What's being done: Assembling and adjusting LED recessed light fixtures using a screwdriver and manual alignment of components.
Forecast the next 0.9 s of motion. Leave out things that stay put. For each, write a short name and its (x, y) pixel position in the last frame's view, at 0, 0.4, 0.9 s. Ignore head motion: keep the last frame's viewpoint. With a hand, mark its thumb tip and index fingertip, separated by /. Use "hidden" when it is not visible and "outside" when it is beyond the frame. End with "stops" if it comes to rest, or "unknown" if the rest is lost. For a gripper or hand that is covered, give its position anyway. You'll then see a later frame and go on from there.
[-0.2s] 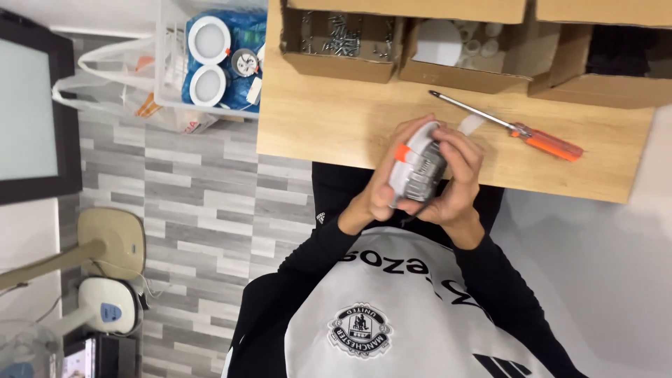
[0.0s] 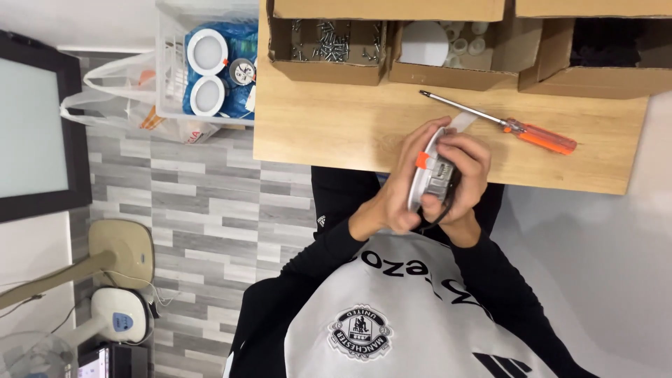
white round light cover: (422, 170) (411, 166) (383, 141)
grey metal light housing with orange clips: (438, 178) (426, 173) (452, 159)
left hand: (410, 230)/(432, 126) (403, 202)/(421, 124) (351, 133)/(390, 104)
right hand: (420, 205)/(443, 145) (413, 192)/(429, 149) (465, 157)/(450, 127)

